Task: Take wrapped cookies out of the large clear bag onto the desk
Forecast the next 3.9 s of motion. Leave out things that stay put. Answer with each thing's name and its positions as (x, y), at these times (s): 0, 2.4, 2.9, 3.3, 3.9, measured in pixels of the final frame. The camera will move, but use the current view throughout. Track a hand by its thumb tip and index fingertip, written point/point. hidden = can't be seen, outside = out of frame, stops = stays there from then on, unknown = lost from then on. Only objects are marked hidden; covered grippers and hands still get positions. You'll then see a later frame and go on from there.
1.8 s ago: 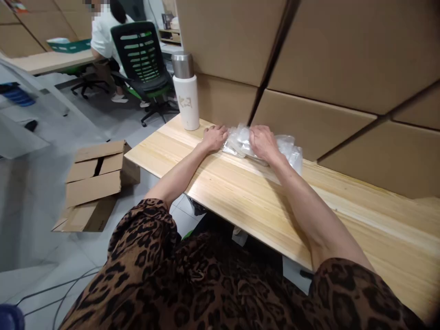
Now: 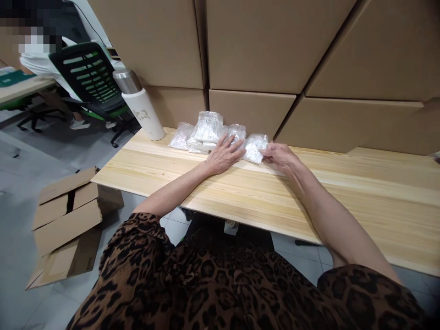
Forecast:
clear plastic bag: (255, 148) hidden hidden (331, 190) (331, 190)
wrapped pink cookie: hidden hidden (263, 170) (242, 175) (242, 175)
left hand: (239, 158)/(245, 151) (288, 202)/(291, 189) (257, 191)/(267, 181) (243, 163)/(242, 156) (205, 126)/(199, 113)

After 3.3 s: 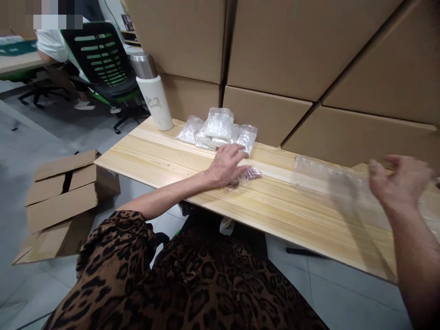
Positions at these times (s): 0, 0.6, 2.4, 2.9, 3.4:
clear plastic bag: (219, 123) (220, 123) hidden hidden (332, 185)
wrapped dark chocolate cookie: hidden hidden (265, 177) (263, 181) (266, 186)
left hand: (250, 163)/(249, 156) (216, 122)/(211, 107) (268, 184)/(269, 166) (265, 191)/(264, 178) (233, 139)/(221, 120)
right hand: (348, 152)/(358, 160) (221, 126)/(228, 127) unknown

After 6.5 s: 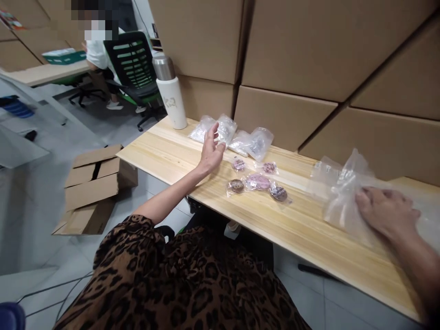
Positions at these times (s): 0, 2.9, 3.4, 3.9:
clear plastic bag: (226, 128) hidden hidden (350, 199)
left hand: (228, 142)/(219, 121) (245, 155)/(235, 141) (229, 145)/(225, 133) (205, 135)/(195, 134)

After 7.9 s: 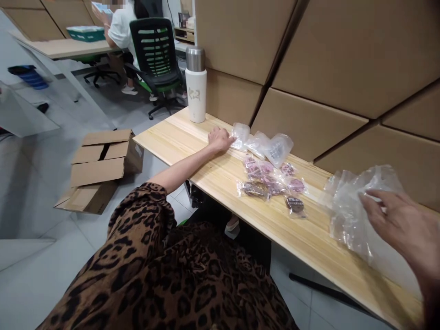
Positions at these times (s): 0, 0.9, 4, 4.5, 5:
clear plastic bag: (240, 137) (270, 145) hidden (401, 233) (401, 233)
clear plastic bag: (258, 145) (258, 145) (258, 145) (258, 137) (281, 138)
left hand: (235, 136)/(227, 136) (265, 149)/(252, 140) (254, 140)/(246, 124) (256, 136)/(255, 137) (282, 158)/(285, 155)
right hand: (362, 199)/(361, 198) (260, 148)/(269, 150) unknown

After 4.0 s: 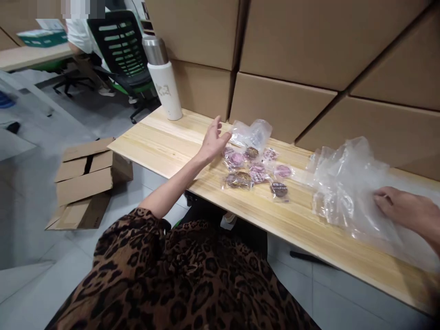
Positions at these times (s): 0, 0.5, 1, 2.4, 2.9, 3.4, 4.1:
clear plastic bag: (241, 135) (237, 127) (254, 125) hidden (392, 212) stops
left hand: (231, 131)/(222, 115) (234, 126)/(233, 127) (256, 146)/(260, 142) (212, 150)/(198, 127) (205, 143)/(190, 116) (260, 131)/(245, 119) (249, 124)/(245, 118)

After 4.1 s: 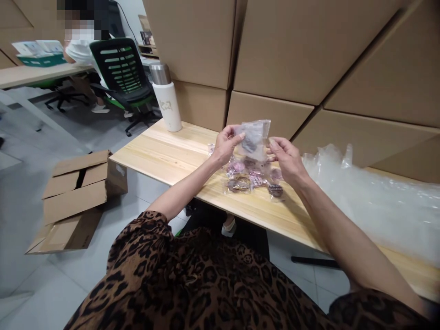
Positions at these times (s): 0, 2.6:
clear plastic bag: (253, 139) (380, 206)
left hand: (245, 133)/(241, 128) (256, 250)/(266, 230)
right hand: (268, 140)/(266, 143) (378, 209)/(411, 194)

